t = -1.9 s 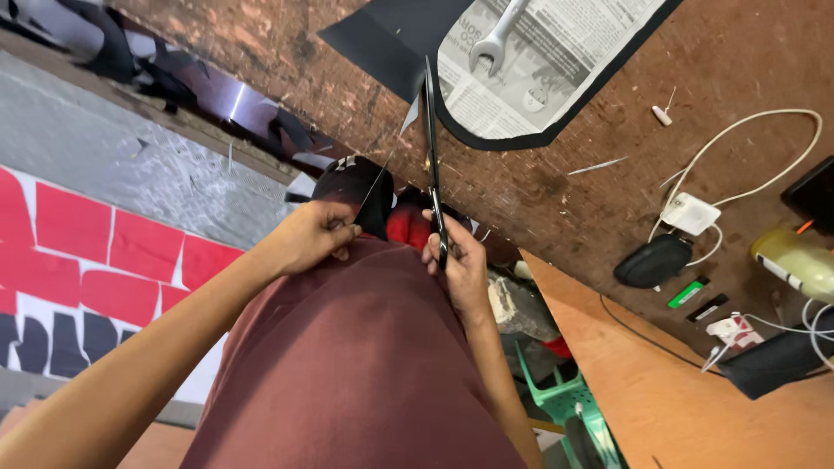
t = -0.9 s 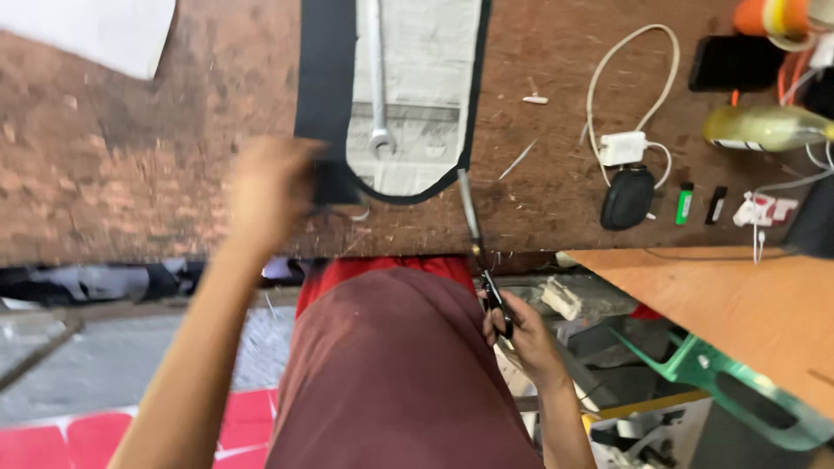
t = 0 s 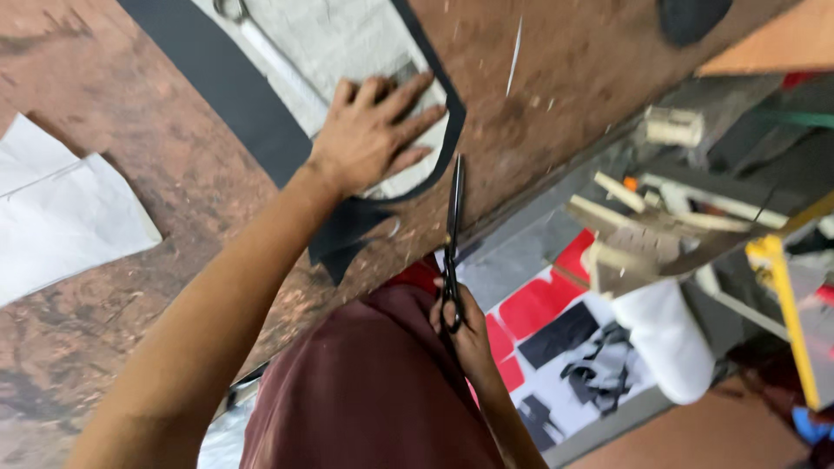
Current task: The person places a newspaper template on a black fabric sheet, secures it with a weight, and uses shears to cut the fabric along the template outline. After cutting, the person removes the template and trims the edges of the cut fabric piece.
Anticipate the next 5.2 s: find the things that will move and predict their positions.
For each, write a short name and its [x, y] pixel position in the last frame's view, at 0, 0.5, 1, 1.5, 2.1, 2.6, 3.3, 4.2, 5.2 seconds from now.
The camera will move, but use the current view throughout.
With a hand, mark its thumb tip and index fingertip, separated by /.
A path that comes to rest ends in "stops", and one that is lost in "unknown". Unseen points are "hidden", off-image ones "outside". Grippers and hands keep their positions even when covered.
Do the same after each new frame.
large black shears: [451, 242] [426, 249] [424, 246] [432, 236] [442, 216] [449, 203] [454, 195] [501, 266] [427, 232]
long black fabric strip with grey backing: [228, 91] [228, 91] [228, 91] [228, 91] [228, 91] [228, 91] [228, 91] [264, 149] [275, 165]
left hand: [429, 153]/[441, 109] [429, 152]/[442, 109] [427, 152]/[435, 111] [428, 152]/[436, 112] [427, 152]/[439, 108] [429, 153]/[437, 110] [429, 153]/[440, 108] [375, 283]/[391, 257] [368, 256]/[366, 249]
right hand: [448, 304]/[436, 284] [410, 304]/[404, 281] [403, 299]/[401, 275] [415, 292]/[411, 270] [429, 278]/[423, 259] [438, 266]/[433, 247] [443, 257]/[439, 238] [502, 319]/[491, 304] [478, 282]/[456, 262]

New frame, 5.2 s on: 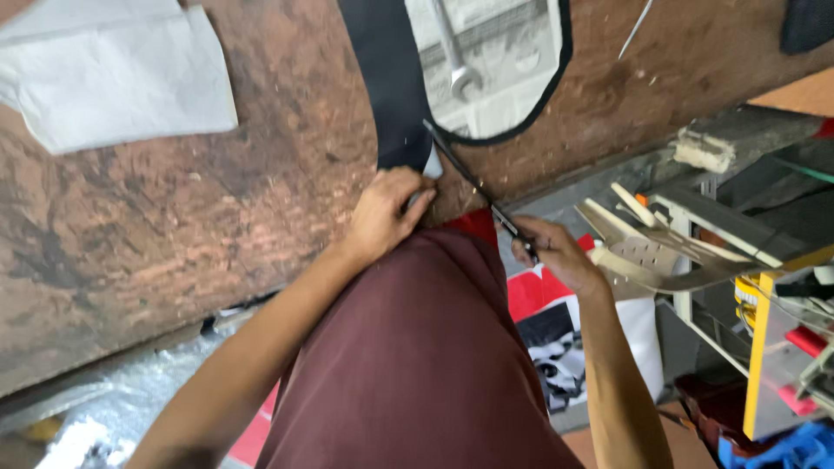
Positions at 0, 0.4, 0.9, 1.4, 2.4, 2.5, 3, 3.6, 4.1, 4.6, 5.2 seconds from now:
large black shears: [480, 190] [474, 193] [459, 193] [443, 190] [435, 180] [437, 182] [438, 174] [442, 149] [441, 132] [440, 118] [440, 93]
long black fabric strip with grey backing: [388, 72] [390, 76] [393, 92] [388, 78] [389, 80] [387, 79] [386, 76] [383, 70] [378, 63] [370, 36] [367, 41]
left hand: [431, 196]/[430, 188] [429, 199]/[428, 194] [422, 203]/[421, 197] [417, 204]/[415, 199] [405, 202]/[404, 196] [405, 204]/[404, 199] [405, 206]/[402, 202] [402, 207]/[400, 202] [400, 209]/[395, 205] [396, 212]/[392, 209] [393, 219]/[394, 214]
right hand: [519, 249]/[501, 225] [510, 252]/[495, 231] [489, 258]/[471, 234] [455, 253]/[448, 233] [440, 238]/[433, 221] [442, 240]/[434, 223] [443, 232]/[436, 213] [451, 209]/[443, 192] [453, 196]/[445, 179] [455, 181]/[445, 163] [457, 150]/[446, 138]

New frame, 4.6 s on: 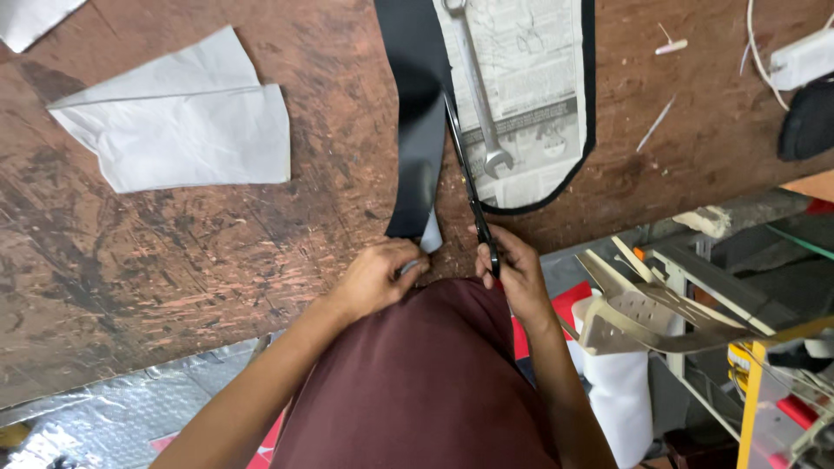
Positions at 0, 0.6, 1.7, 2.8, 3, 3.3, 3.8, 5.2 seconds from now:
large black shears: [470, 186] [474, 167] [466, 121] [453, 84] [450, 84] [442, 80] [423, 74] [586, 152]
long black fabric strip with grey backing: [420, 117] [419, 124] [405, 117] [366, 118] [365, 112] [359, 112] [339, 103] [219, 50]
left hand: [422, 269]/[419, 265] [420, 276]/[420, 271] [388, 288]/[388, 281] [310, 280]/[312, 270] [307, 281]/[308, 273] [299, 282]/[301, 273] [267, 277]/[271, 268] outside
right hand: [480, 245]/[470, 227] [486, 220]/[475, 206] [484, 182]/[472, 170] [475, 151]/[464, 132] [469, 149]/[458, 129] [454, 147]/[446, 131] [427, 143]/[421, 128] [597, 225]/[576, 207]

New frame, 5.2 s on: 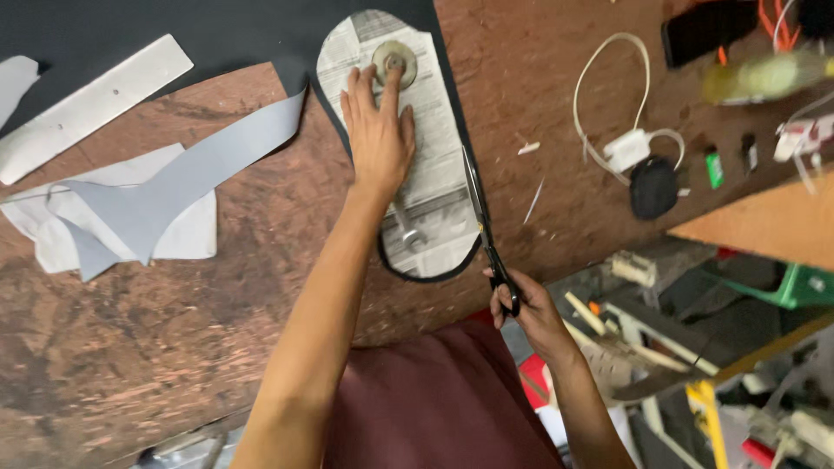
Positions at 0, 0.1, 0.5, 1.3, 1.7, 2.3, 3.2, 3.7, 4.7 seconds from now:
large black shears: [485, 231] [511, 199] [533, 92] [521, 48] [518, 37] [518, 36] [489, 56] [479, 58] [472, 12]
left hand: [404, 111]/[393, 69] [417, 73]/[388, 36] [416, 56]/[385, 38] [420, 61]/[389, 38] [422, 60]/[387, 38] [424, 60]/[390, 38] [424, 56]/[390, 36] [424, 58]/[388, 35] [432, 56]/[393, 35]
right hand: [501, 288]/[486, 274] [532, 255]/[516, 240] [581, 123]/[559, 128] [582, 57]/[557, 63] [583, 36]/[557, 46] [585, 36]/[561, 45] [549, 82]/[529, 84] [533, 88]/[514, 91] [539, 21]/[520, 29]

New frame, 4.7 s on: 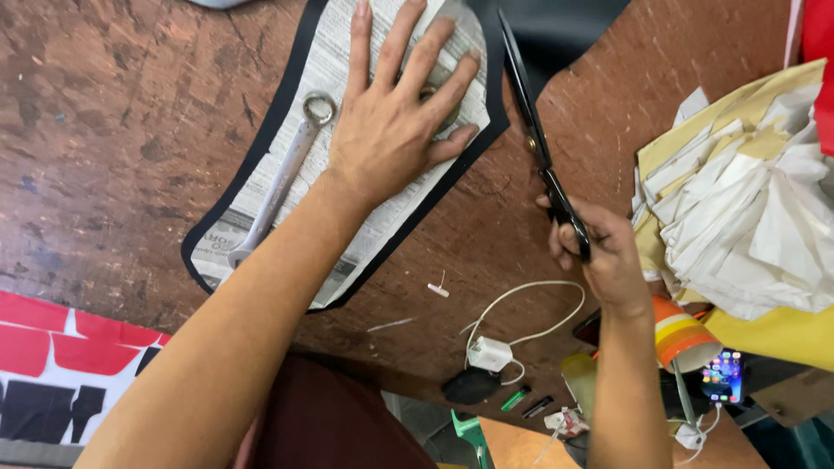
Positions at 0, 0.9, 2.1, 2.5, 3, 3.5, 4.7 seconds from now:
large black shears: [540, 143] [563, 109] [605, 30] [617, 0] outside outside outside
left hand: [470, 131]/[467, 66] [478, 133]/[475, 65] [478, 132]/[481, 60] [479, 132]/[483, 60] [482, 129]/[482, 57] [485, 126]/[485, 59] [487, 134]/[485, 55]
right hand: [560, 230]/[545, 205] [609, 192]/[582, 166] [698, 89]/[659, 59] [723, 58]/[674, 29] [743, 9]/outside outside outside

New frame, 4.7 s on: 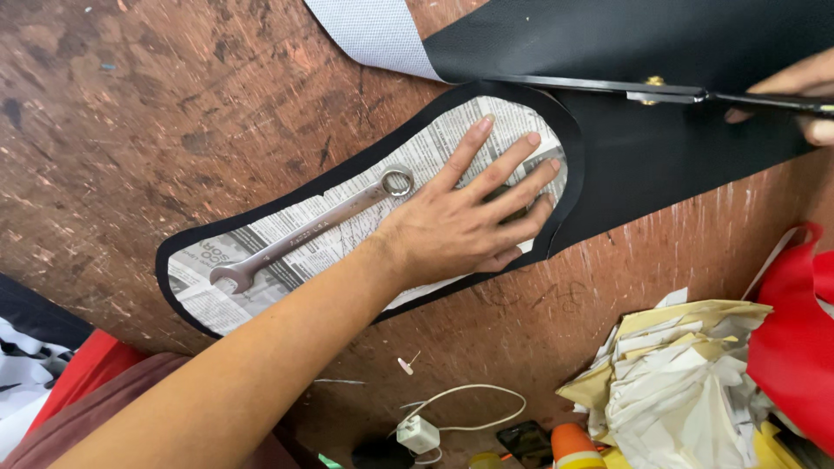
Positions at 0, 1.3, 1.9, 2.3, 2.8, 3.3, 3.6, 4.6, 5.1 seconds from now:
large black shears: [678, 94] [568, 310] [500, 305] [508, 338] [549, 233] [541, 163] [539, 163] [547, 319] hidden
long black fabric strip with grey backing: [375, 33] [375, 33] [375, 33] outside outside outside outside outside hidden
left hand: [511, 260]/[543, 203] [520, 249]/[544, 192] [387, 94]/[427, 41] [398, 83]/[423, 43] [391, 92]/[406, 64] [388, 98]/[400, 70] [383, 94]/[396, 66] outside [233, 246]/[254, 217]
right hand: [741, 140]/[679, 110] [528, 364]/[528, 345] [439, 337]/[467, 336] [479, 389]/[476, 366] [588, 326]/[556, 279] [567, 246]/[546, 219] [566, 244]/[543, 220] [508, 299]/[522, 280] [502, 153]/[513, 141]

